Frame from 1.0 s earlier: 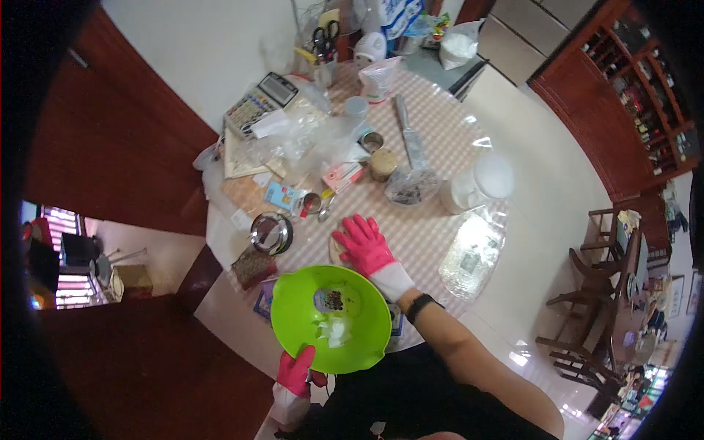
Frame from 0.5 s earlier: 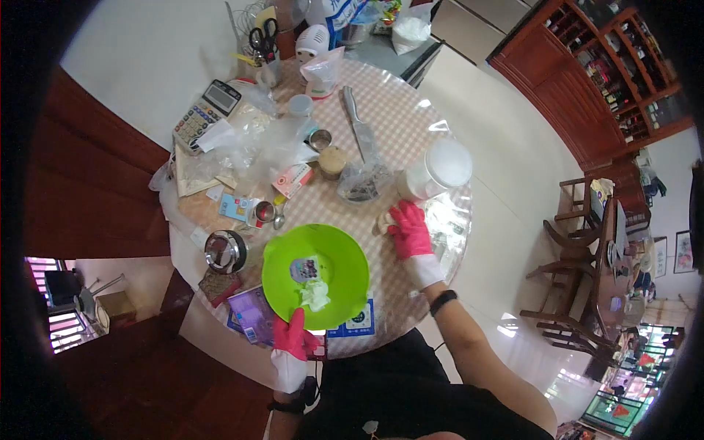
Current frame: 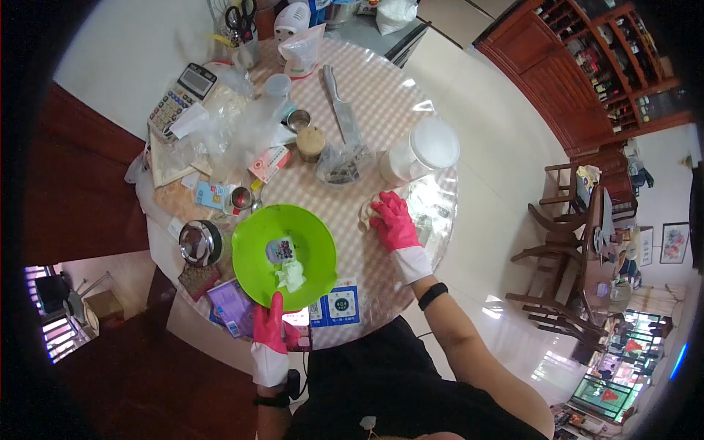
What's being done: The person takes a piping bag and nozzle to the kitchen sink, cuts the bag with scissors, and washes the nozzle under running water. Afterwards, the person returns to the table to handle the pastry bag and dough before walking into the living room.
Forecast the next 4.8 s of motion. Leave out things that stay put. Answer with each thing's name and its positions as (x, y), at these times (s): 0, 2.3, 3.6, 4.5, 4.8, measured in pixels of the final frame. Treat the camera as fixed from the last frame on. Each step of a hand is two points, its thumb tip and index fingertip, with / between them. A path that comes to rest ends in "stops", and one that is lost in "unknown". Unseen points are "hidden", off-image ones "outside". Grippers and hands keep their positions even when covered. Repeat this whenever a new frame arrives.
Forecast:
beige wiping cloth: (368, 213) hidden (308, 208) (325, 183) (300, 145)
clear plastic bag with dark contents: (342, 164) (355, 151) (381, 288) (390, 272) (373, 286)
left hand: (284, 310)/(276, 296) (359, 177)/(338, 136) (383, 321)/(360, 301) (389, 302)/(369, 302) (374, 308)/(356, 303)
right hand: (374, 223)/(374, 203) (356, 230)/(347, 215) (318, 209)/(306, 200) (333, 183)/(324, 176) (306, 142)/(300, 132)

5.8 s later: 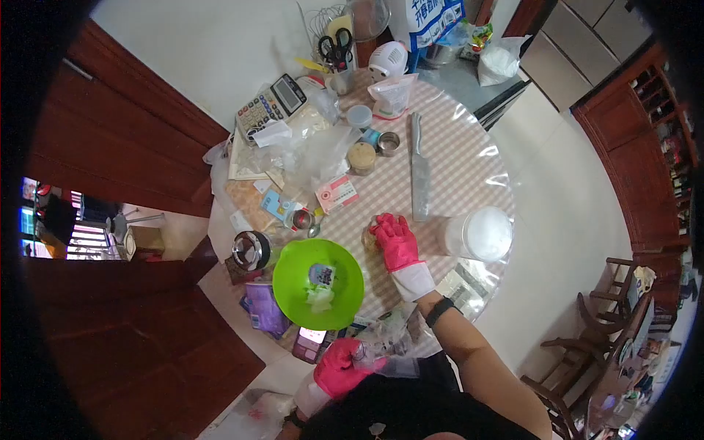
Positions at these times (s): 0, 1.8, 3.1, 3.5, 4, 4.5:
beige wiping cloth: (370, 236) (365, 247) (452, 278) (423, 334) hidden hidden
clear plastic bag with dark contents: (387, 339) (375, 344) (370, 244) stops
white lidded plastic tub: (477, 234) (477, 234) (477, 234) (477, 234) (477, 234) (454, 247)
left hand: (382, 359)/(369, 356) (368, 366)/(358, 354) (390, 333)/(387, 323) (411, 362)/(405, 351) (534, 294)/(505, 270) (478, 248)/(444, 231)
right hand: (377, 234)/(372, 223) (371, 243)/(366, 228) (454, 284)/(452, 271) (434, 346)/(418, 343) (449, 311)/(438, 296) (491, 219)/(479, 218)

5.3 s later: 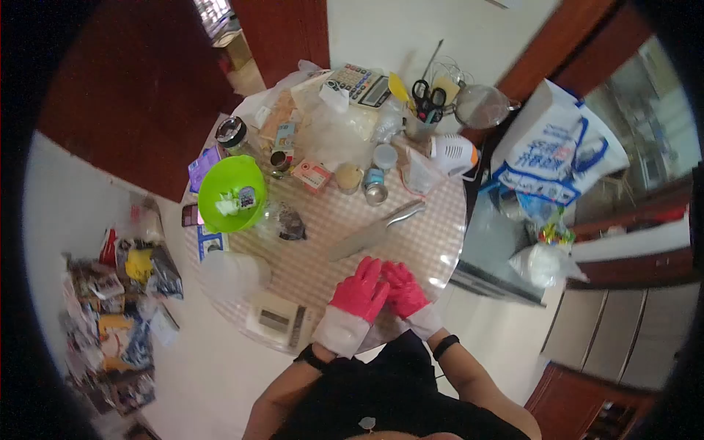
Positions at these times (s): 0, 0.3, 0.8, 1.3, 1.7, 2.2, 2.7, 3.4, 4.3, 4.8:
steel kitchen knife: (375, 231) (375, 233) (359, 325) (357, 337) (355, 332) (346, 310) (325, 328) hidden hidden hidden
left hand: (387, 288)/(377, 261) (402, 227)/(396, 203) (387, 324)/(382, 311) (385, 344)/(374, 330) (390, 341)/(376, 326) (377, 327)/(367, 308) (364, 361)/(349, 347) outside outside unknown
right hand: (384, 294)/(373, 279) (431, 222)/(425, 207) (342, 242)/(329, 230) (352, 252)/(338, 249) (357, 287)/(343, 289) (369, 259)/(351, 256) (403, 252)/(396, 237) (232, 377)/(237, 374) (167, 412)/(170, 411) outside

